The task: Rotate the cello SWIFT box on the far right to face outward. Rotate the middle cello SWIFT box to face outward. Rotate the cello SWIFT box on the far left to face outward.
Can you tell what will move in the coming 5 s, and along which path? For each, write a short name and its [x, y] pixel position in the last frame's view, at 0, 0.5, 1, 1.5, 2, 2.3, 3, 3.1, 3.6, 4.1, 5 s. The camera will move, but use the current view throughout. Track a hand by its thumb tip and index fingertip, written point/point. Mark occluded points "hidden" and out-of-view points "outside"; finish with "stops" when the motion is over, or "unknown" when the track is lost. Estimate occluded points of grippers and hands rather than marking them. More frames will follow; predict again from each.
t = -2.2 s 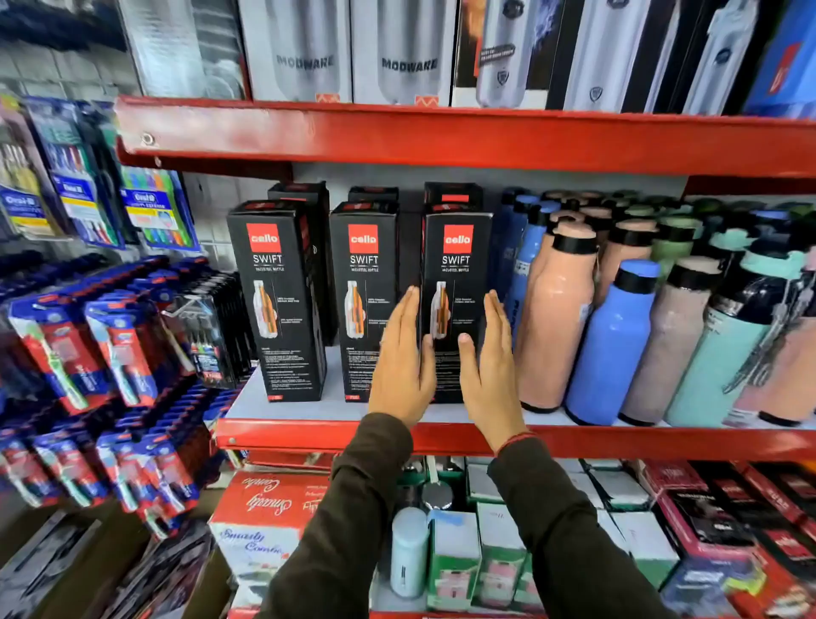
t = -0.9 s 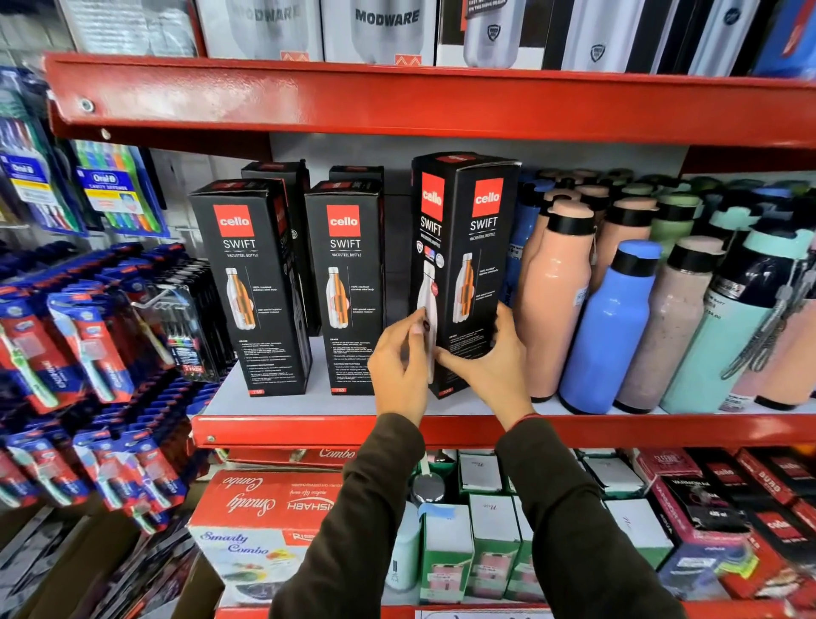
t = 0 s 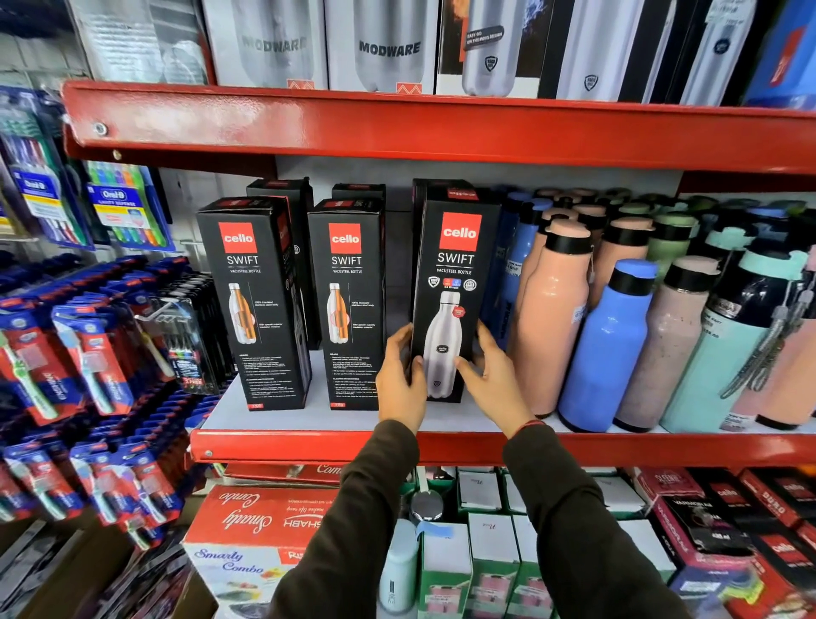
left hand: [416, 361]/[412, 326] [415, 367]/[409, 334] [413, 374]/[403, 341] [329, 362]/[310, 328] [319, 352]/[321, 336] [303, 347]/[324, 350] [318, 359]/[315, 332] [317, 361]/[313, 331] [321, 373]/[320, 336] [326, 369]/[313, 336] [239, 354]/[243, 337]
right hand: [461, 362]/[474, 318] [459, 367]/[466, 321] [462, 365]/[472, 339] [380, 361]/[387, 332] [369, 367]/[378, 331] [326, 365]/[374, 327] [365, 362]/[385, 319] [367, 364]/[382, 324] [373, 366]/[383, 326] [376, 365]/[382, 337] [283, 359]/[295, 336]

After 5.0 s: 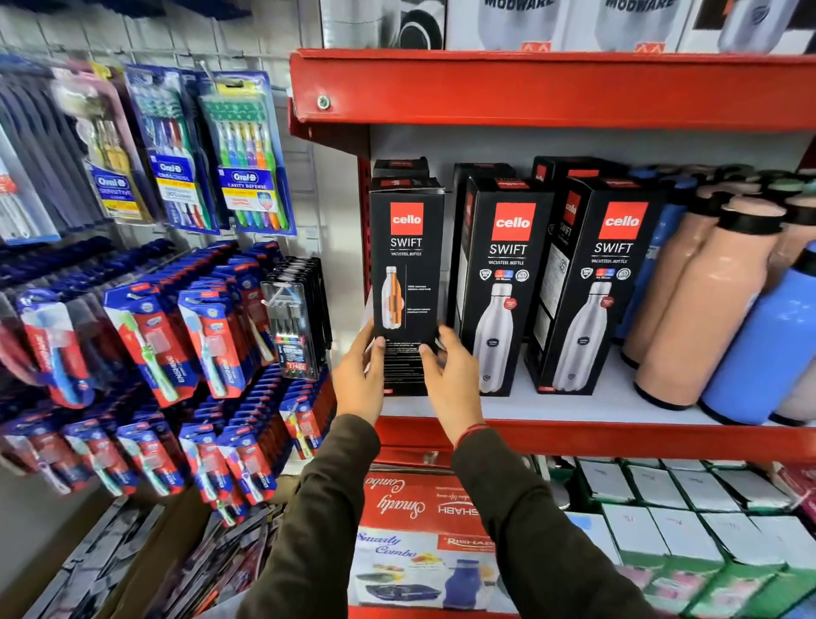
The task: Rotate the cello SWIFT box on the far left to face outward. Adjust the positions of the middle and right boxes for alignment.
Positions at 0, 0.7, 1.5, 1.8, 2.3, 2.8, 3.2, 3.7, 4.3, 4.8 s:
black cello SWIFT bottle box: [405, 288] [402, 274] [397, 290] [397, 289] [400, 291] [401, 302] stops
left hand: [382, 340]/[377, 322] [351, 323]/[374, 321] [368, 341]/[367, 320] [371, 342]/[369, 321] [373, 345]/[372, 327] [371, 365]/[370, 344] [371, 370]/[368, 346] [469, 345]/[469, 305] [469, 339]/[457, 322] [472, 360]/[458, 342]
right hand: [426, 346]/[432, 322] [379, 344]/[417, 309] [412, 348]/[430, 298] [417, 349]/[429, 296] [418, 336]/[428, 308] [423, 357]/[431, 327] [426, 364]/[431, 331] [520, 338]/[537, 310] [516, 341]/[521, 329] [524, 365]/[524, 345]

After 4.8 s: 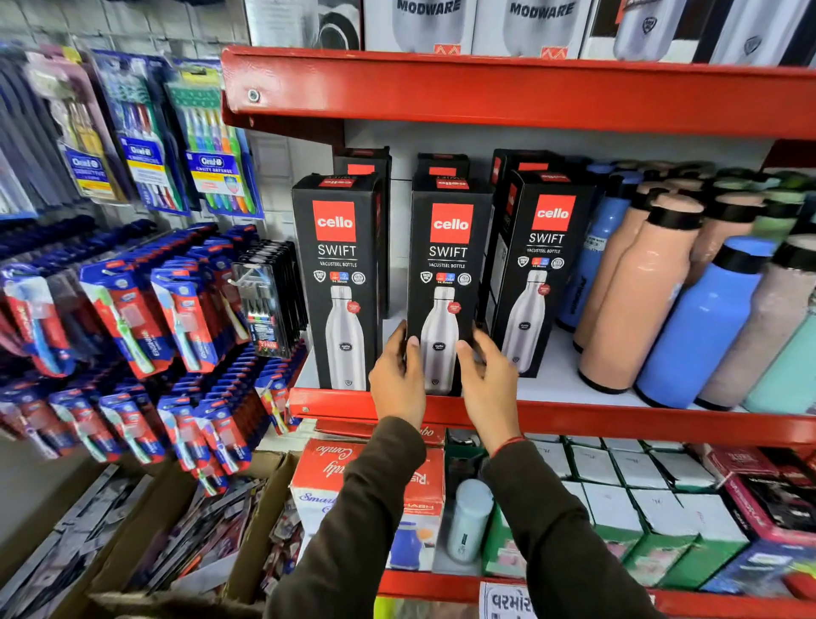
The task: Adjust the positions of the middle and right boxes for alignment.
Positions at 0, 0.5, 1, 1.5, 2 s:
left hand: [412, 339]/[404, 323] [412, 346]/[402, 328] [509, 347]/[510, 313] [499, 334]/[489, 325] [507, 351]/[495, 338]
right hand: [462, 346]/[465, 328] [463, 352]/[467, 332] [553, 336]/[565, 314] [544, 338]/[547, 327] [558, 355]/[555, 341]

